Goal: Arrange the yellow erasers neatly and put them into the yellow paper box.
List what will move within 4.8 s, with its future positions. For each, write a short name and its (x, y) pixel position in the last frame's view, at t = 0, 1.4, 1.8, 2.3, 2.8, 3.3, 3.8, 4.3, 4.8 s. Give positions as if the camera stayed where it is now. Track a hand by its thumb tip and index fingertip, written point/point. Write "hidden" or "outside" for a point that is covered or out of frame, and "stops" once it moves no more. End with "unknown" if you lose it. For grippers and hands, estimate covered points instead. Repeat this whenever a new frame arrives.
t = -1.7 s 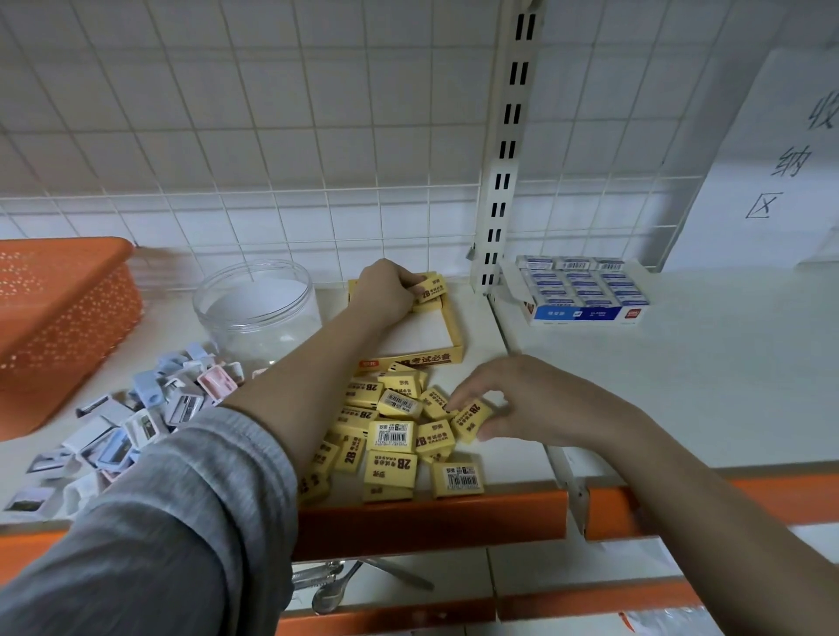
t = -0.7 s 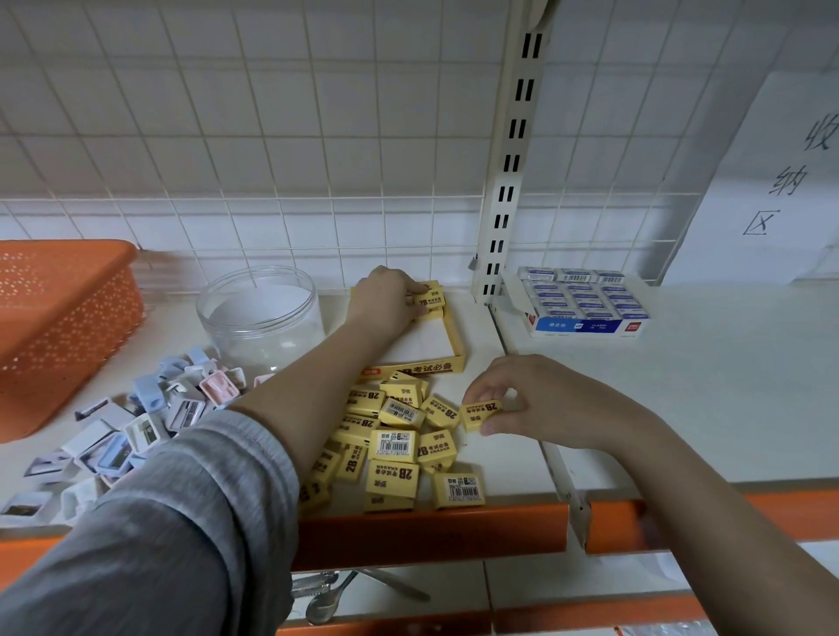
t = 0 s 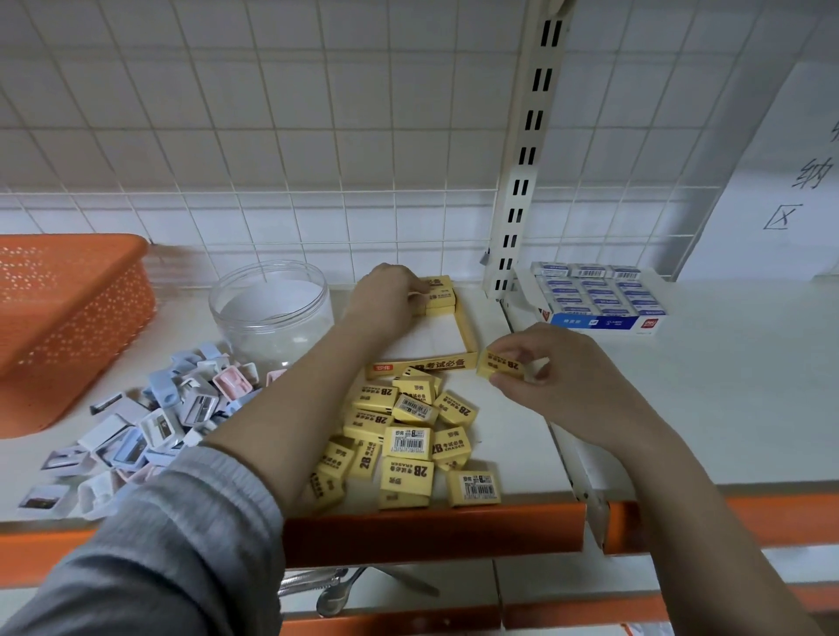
yellow 2B eraser: (501, 366) (412, 337) (371, 314) (373, 309) (368, 318) (367, 318) (362, 322) hidden hidden
yellow 2B eraser: hidden (333, 438) (320, 374) (303, 352) (296, 350) (310, 355) (335, 305) (389, 304) (386, 311)
left hand: (419, 289)/(427, 285) (335, 453)/(358, 401) (328, 387)/(331, 348) (312, 364)/(313, 329) (304, 363)/(303, 326) (320, 368)/(321, 334) (335, 312)/(337, 280) (383, 313)/(389, 296) (366, 316)/(369, 314)
right hand: (488, 375)/(478, 349) (428, 335)/(425, 287) (381, 314)/(383, 295) (391, 302)/(386, 298) (380, 327)/(388, 312) (384, 321)/(389, 320) (409, 324)/(410, 322) (464, 431)/(451, 411) (446, 462)/(425, 421)

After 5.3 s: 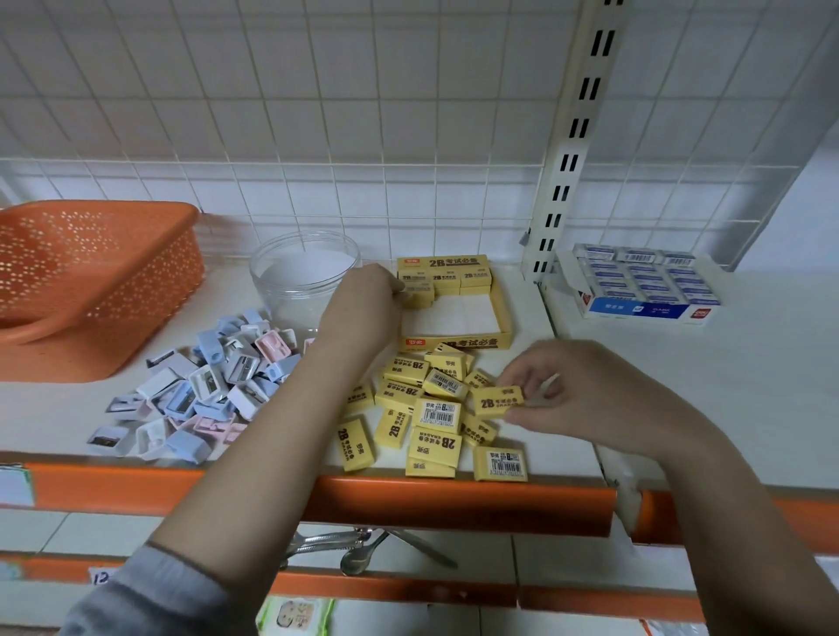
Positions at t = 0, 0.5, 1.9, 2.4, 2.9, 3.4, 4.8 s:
yellow 2B eraser: (497, 400) (501, 329) (448, 298) (447, 299) (447, 299) hidden hidden
yellow 2B eraser: hidden hidden (389, 347) (401, 305) (447, 270) (455, 285) (447, 289)
yellow 2B eraser: (499, 464) (499, 464) (499, 464) (499, 464) (499, 464) (499, 464) (511, 361)
left hand: (391, 288)/(397, 291) (452, 439)/(450, 385) (401, 349)/(381, 352) (410, 314)/(400, 287) (451, 276)/(446, 264) (458, 292)/(449, 274) (398, 409)/(420, 373)
right hand: (496, 416)/(487, 388) (497, 349)/(500, 324) (453, 304)/(454, 287) (485, 318)/(485, 303) (513, 385)/(506, 358) (498, 443)/(487, 402) (507, 350)/(495, 339)

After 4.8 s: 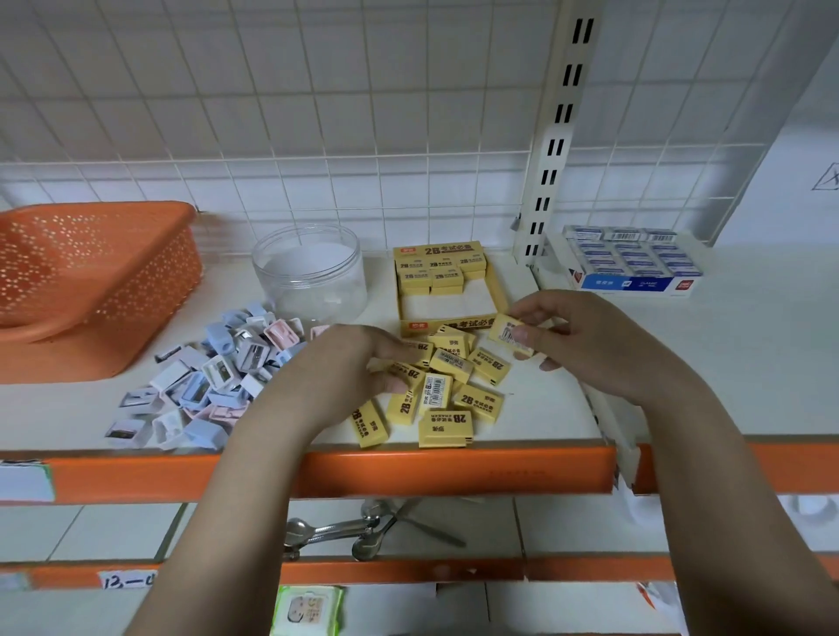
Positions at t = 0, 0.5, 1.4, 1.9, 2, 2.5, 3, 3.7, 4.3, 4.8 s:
yellow 2B eraser: (513, 334) (495, 307) (483, 287) (501, 240) (490, 246) (490, 247) (480, 274) (476, 278) (476, 273) hidden
yellow 2B eraser: (414, 351) (414, 351) (402, 327) (407, 314) (407, 313) (397, 315) (387, 320) (393, 315) (413, 283) (454, 259)
left hand: (407, 387)/(425, 352) (397, 377)/(420, 347) (399, 330)/(414, 304) (404, 319)/(419, 294) (406, 319)/(419, 293) (398, 322)/(411, 295) (390, 329)/(401, 307) (399, 324)/(403, 297) (425, 298)/(418, 269) (463, 275)/(443, 245)
right hand: (508, 324)/(496, 315) (488, 301)/(475, 283) (474, 304)/(477, 268) (482, 240)/(480, 243) (481, 229)/(486, 239) (477, 240)/(470, 249) (472, 287)/(469, 271) (472, 281)/(474, 273) (480, 273)/(473, 269) (464, 250)/(458, 257)

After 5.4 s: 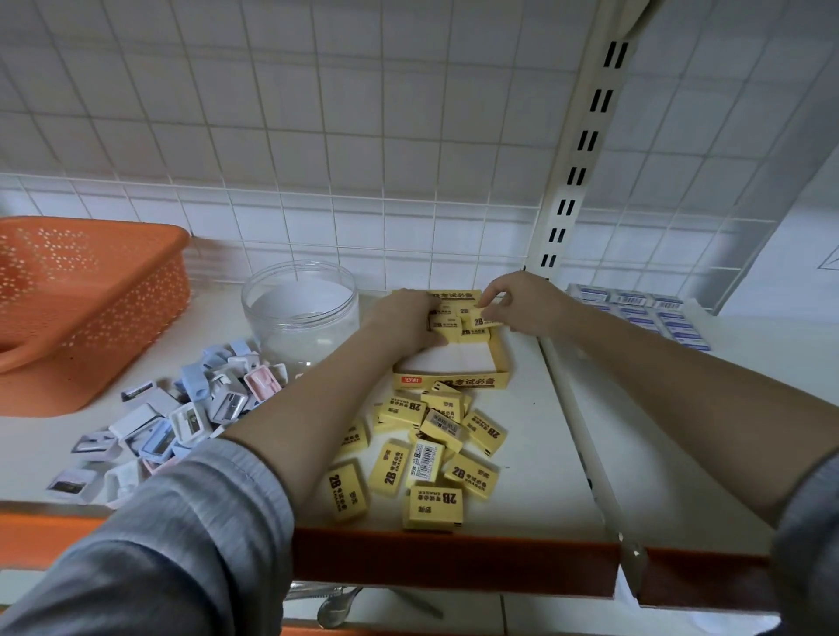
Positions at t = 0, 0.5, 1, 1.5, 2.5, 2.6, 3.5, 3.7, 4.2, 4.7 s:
yellow 2B eraser: (446, 392) (446, 392) (446, 392) (446, 392) (446, 392) (446, 392) (451, 374) (445, 349) (413, 341) (410, 341)
yellow 2B eraser: (404, 409) (404, 409) (404, 409) (404, 409) (404, 409) (402, 408) (356, 393) (353, 392) (337, 373) (340, 370)
left hand: (446, 338)/(436, 309) (423, 334)/(427, 309) (421, 328)/(406, 319) (392, 352)/(389, 359) (399, 400)/(414, 378) (405, 423)/(419, 387) (349, 404)/(363, 371) (352, 406)/(361, 374) (343, 385)/(346, 352) (342, 380)/(338, 357)
right hand: (479, 308)/(478, 305) (473, 325)/(473, 307) (463, 330)/(474, 311) (435, 341)/(442, 290) (467, 363)/(464, 323) (463, 377)/(460, 345) (456, 375)/(464, 366) (450, 346)/(457, 343) (421, 337)/(434, 330) (419, 342)/(424, 338)

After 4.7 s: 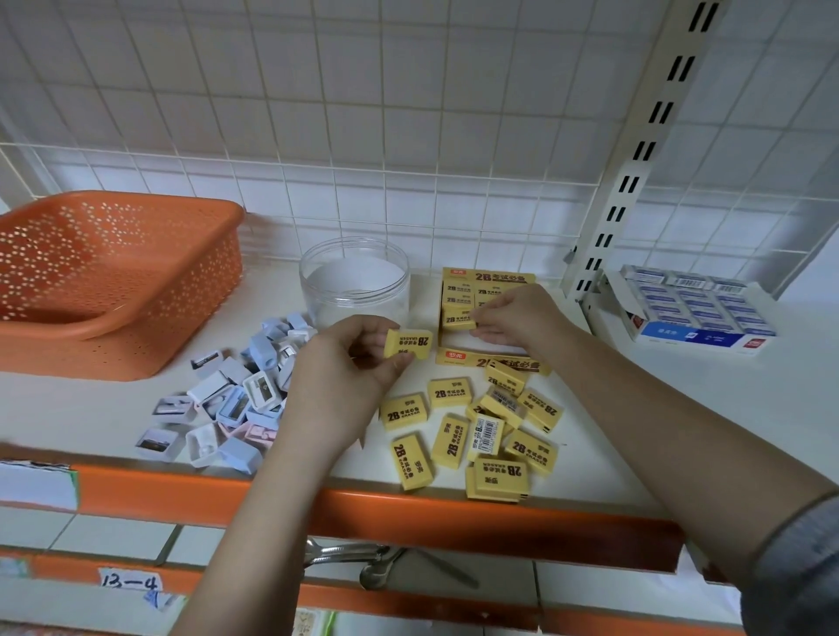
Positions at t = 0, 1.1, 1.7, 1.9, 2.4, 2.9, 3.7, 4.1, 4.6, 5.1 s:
yellow 2B eraser: (408, 344) (471, 304) (463, 311) (461, 310) (460, 308) (461, 313) stops
yellow 2B eraser: (539, 409) (539, 409) (540, 407) (539, 405) (556, 390) (573, 379) (570, 368) (542, 358) (505, 318) (492, 321)
yellow 2B eraser: (404, 410) (404, 410) (404, 410) (404, 410) (404, 410) (404, 410) (410, 409) (429, 398) (414, 391) (405, 387)
left hand: (406, 355)/(405, 331) (477, 293)/(487, 282) (467, 294)/(476, 288) (464, 317)/(469, 291) (453, 315)/(460, 302) (466, 322)/(474, 311) (408, 411)/(422, 401) (452, 406)/(444, 367) (426, 404)/(425, 381) (418, 400)/(414, 374)
right hand: (470, 320)/(475, 317) (541, 390)/(535, 367) (528, 425)/(533, 391) (533, 420)/(534, 392) (561, 399)/(558, 369) (571, 385)/(571, 354) (545, 376)/(556, 328) (522, 344)/(549, 332) (500, 337)/(498, 312) (489, 326)/(498, 307)

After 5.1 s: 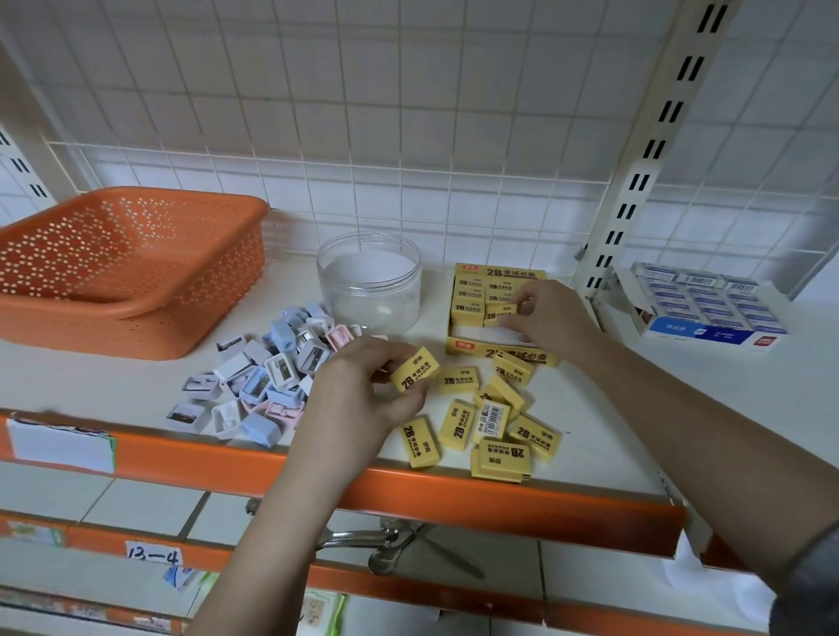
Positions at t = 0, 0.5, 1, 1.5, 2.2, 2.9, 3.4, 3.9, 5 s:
yellow 2B eraser: (414, 370) (411, 359) (473, 317) (502, 311) (503, 309) (503, 311) (503, 311) (503, 311) hidden
yellow 2B eraser: (534, 435) (534, 435) (534, 435) (534, 435) (533, 434) (565, 380) (548, 305) (534, 318) (539, 323)
yellow 2B eraser: (458, 379) (458, 379) (458, 379) (458, 379) (458, 379) (458, 379) (458, 369) (449, 362) (508, 305)
left hand: (426, 383)/(424, 358) (420, 374)/(417, 335) (481, 325)/(484, 292) (507, 314)/(510, 291) (494, 305)/(490, 293) (460, 388)/(458, 350) (463, 371)/(462, 348) (453, 368)/(449, 337) (514, 313)/(504, 283)
right hand: (498, 319)/(508, 301) (504, 314)/(505, 310) (573, 314)/(555, 309) (579, 394)/(568, 378) (528, 444)/(520, 421) (560, 387)/(559, 354) (548, 313)/(547, 287) (543, 318)/(539, 309) (584, 361)/(577, 344)

